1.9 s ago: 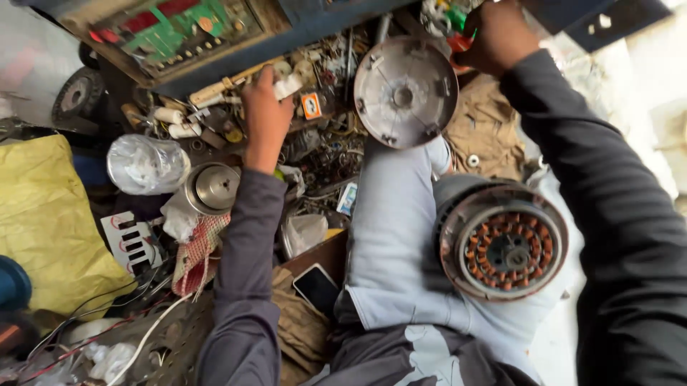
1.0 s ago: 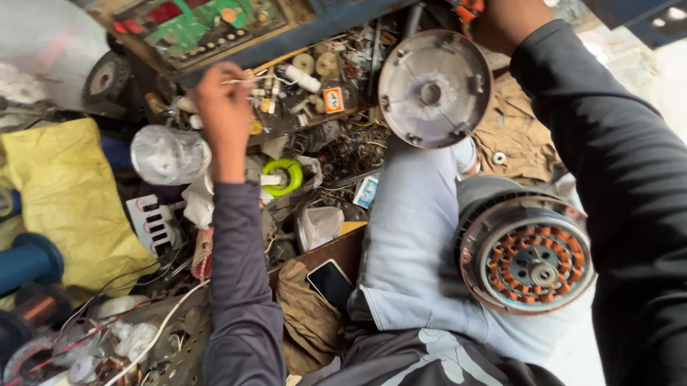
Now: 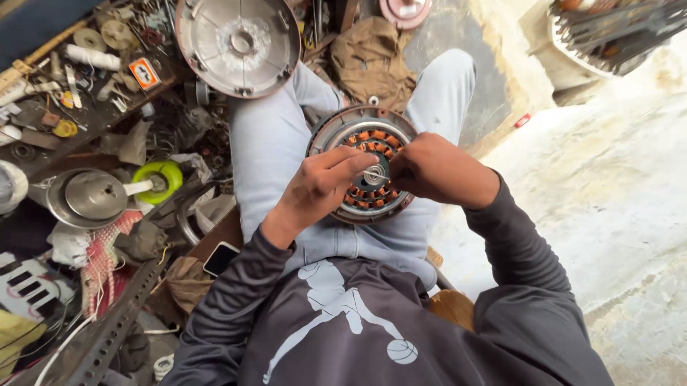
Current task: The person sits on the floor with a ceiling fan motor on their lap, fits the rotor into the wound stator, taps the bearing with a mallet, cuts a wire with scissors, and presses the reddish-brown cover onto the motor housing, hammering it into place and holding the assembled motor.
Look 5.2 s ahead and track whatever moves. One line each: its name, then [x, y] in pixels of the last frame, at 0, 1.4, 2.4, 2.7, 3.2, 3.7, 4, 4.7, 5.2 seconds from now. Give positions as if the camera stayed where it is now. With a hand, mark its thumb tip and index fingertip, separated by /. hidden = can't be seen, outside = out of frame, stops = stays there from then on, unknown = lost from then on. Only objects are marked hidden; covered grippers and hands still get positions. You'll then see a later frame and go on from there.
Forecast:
short piece of white string: [380, 176] [353, 159] [374, 171] [376, 172] [370, 171] [370, 173] [374, 185] [374, 177] [369, 170]
left hand: [352, 175]/[374, 157] [344, 167]/[349, 156] [358, 162]/[352, 158] [362, 163]/[358, 155] [361, 158]/[354, 155] [356, 163]/[361, 159] [348, 169]/[354, 152] [362, 171]/[358, 165] [362, 163]/[359, 156]
right hand: [396, 188]/[393, 183] [362, 155]/[364, 143] [383, 184]/[384, 176] [388, 187]/[400, 184] [376, 189]/[380, 181] [380, 188]/[385, 182] [381, 188]/[385, 182] [387, 191]/[391, 189] [378, 191]/[386, 181]

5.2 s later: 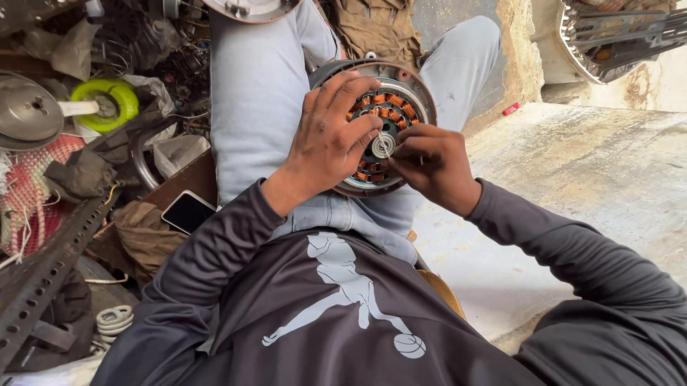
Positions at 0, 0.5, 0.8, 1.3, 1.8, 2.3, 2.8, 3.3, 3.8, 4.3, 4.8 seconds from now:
left hand: [377, 134]/[376, 125] [364, 148]/[376, 128] [387, 160]/[372, 132] [383, 164]/[372, 131] [379, 174]/[372, 107] [384, 171]/[377, 135] [381, 135]/[370, 137] [375, 129]/[363, 135] [379, 176]/[380, 125] [372, 173]/[370, 111] [219, 54]/[224, 25]
right hand: [386, 167]/[397, 158] [390, 159]/[394, 153] [390, 161]/[394, 151] [394, 158]/[393, 131] [387, 162]/[380, 135] [390, 164]/[383, 133] [386, 164]/[389, 137] [386, 166]/[372, 137] [383, 166]/[375, 133] [383, 172]/[376, 129] [459, 90]/[461, 63]

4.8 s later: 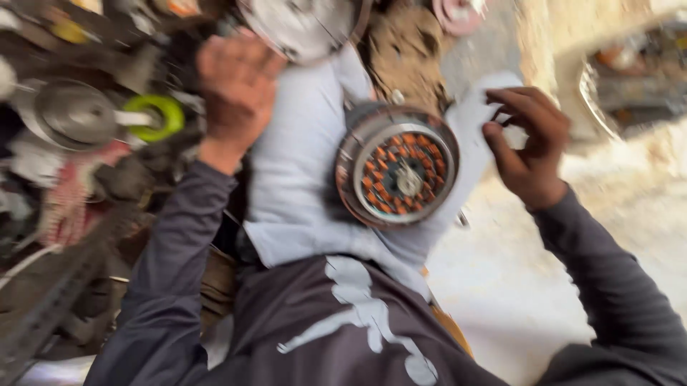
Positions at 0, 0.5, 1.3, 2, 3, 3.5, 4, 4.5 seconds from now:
round reddish-brown motor cover: [304, 15] [306, 14] [333, 23] [542, 128] [407, 166] [389, 166] [384, 165] [381, 166]
left hand: [266, 72]/[274, 48] [280, 54]/[285, 48] [244, 15]/[243, 11] [432, 192]/[428, 138] [364, 190]/[359, 165] [351, 185]/[348, 164] stops
right hand: [486, 123]/[490, 98] [521, 95]/[528, 82] [539, 95]/[546, 80] [609, 136]/[634, 93] [490, 142]/[481, 130] [467, 152]/[470, 129] [462, 147]/[465, 123] [458, 150]/[463, 128]

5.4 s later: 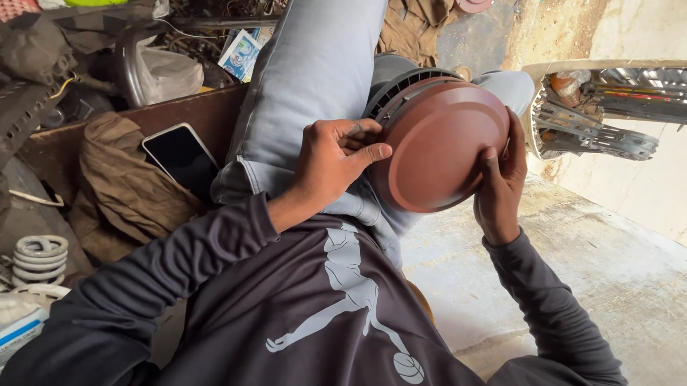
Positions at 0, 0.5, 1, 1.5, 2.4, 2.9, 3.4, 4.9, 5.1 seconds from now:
ceiling fan motor with copper-wound stator: [408, 94] [408, 94] [400, 112] [418, 107] [445, 100] [469, 87] hidden hidden hidden
round reddish-brown motor cover: [442, 148] [443, 147] [448, 149] [461, 147] [486, 140] [489, 140] [463, 162] [443, 160] [442, 158]
claw hammer: hidden hidden hidden hidden hidden [463, 156] [569, 172] [485, 195] [496, 204]
left hand: [388, 147]/[381, 129] [388, 152]/[374, 121] [356, 112]/[351, 83] [443, 204]/[491, 118] [466, 189]/[501, 100] [471, 190]/[507, 98] [448, 206]/[486, 125] [431, 204]/[474, 122] [432, 203]/[472, 121]
right hand: [488, 147]/[509, 111] [484, 145]/[503, 110] [493, 145]/[508, 113] [493, 148]/[518, 115] [407, 168]/[413, 168] [455, 162]/[447, 170] [566, 201]/[558, 220] [492, 219]/[489, 231] [500, 234]/[489, 228]

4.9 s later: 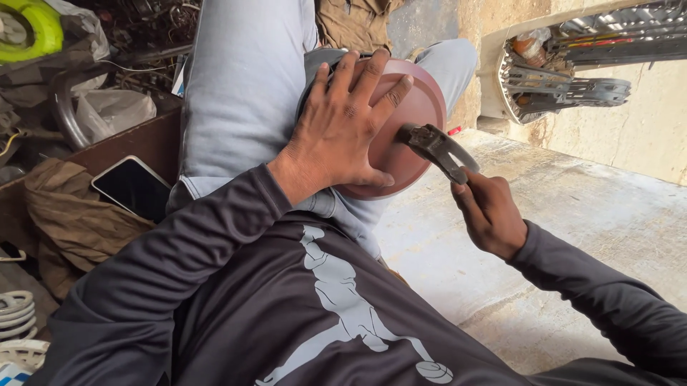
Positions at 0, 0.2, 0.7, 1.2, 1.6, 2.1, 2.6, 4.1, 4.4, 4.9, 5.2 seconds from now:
round reddish-brown motor cover: [386, 129] [385, 127] [380, 129] [381, 127] [376, 126] [376, 126] [376, 124] [374, 127] [372, 124] [375, 131] [360, 128]
claw hammer: [445, 159] [457, 166] [463, 176] [471, 169] [436, 161] [451, 149] [468, 153] [451, 157] [473, 143] [421, 132] [371, 154]
left hand: [387, 180]/[407, 80] [388, 179]/[405, 79] [384, 177]/[402, 77] [383, 177]/[402, 76] [384, 180]/[402, 77] [384, 175]/[401, 75] [382, 175]/[399, 76] [380, 177]/[398, 77] [379, 180]/[398, 79] [368, 181]/[389, 77] [346, 186]/[362, 73]
right hand: [456, 183]/[458, 197] [465, 197]/[456, 193] [458, 191]/[453, 199] [459, 190]/[457, 196] [443, 184]/[446, 192] [463, 178]/[447, 167] [473, 181]/[460, 177] [454, 180]/[452, 189] [472, 184]/[473, 196] [419, 138]/[421, 147] [371, 164]/[373, 165]

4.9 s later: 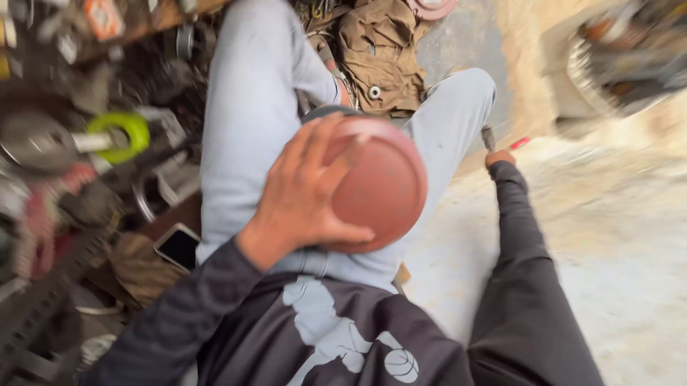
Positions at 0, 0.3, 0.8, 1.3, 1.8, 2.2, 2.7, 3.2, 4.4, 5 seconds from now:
ceiling fan motor with copper-wound stator: hidden [373, 139] [384, 147] [397, 145] [366, 128] [342, 115] [343, 121] [283, 173] [335, 178] [344, 198]
round reddish-brown motor cover: [363, 184] [353, 182] [370, 172] [374, 189] [347, 184] [340, 166] [338, 183] [336, 193] [332, 248] hidden
claw hammer: [491, 144] [439, 173] [426, 179] hidden hidden hidden hidden hidden hidden hidden
left hand: [368, 231]/[363, 135] [348, 238]/[338, 136] [358, 227]/[367, 126] [363, 243]/[365, 141] [362, 233]/[360, 137] [356, 221]/[358, 128] [357, 226]/[352, 133] [292, 225]/[265, 181] [270, 186]/[265, 193] [276, 204]/[288, 220]
right hand: [489, 151]/[493, 161] [440, 184]/[443, 185] [416, 191]/[423, 187] [526, 137]/[512, 137] [390, 134]/[384, 125] [382, 121]/[383, 124] [384, 127]/[381, 130] [372, 131]/[377, 150] [490, 207]/[438, 157] [456, 186]/[440, 168]

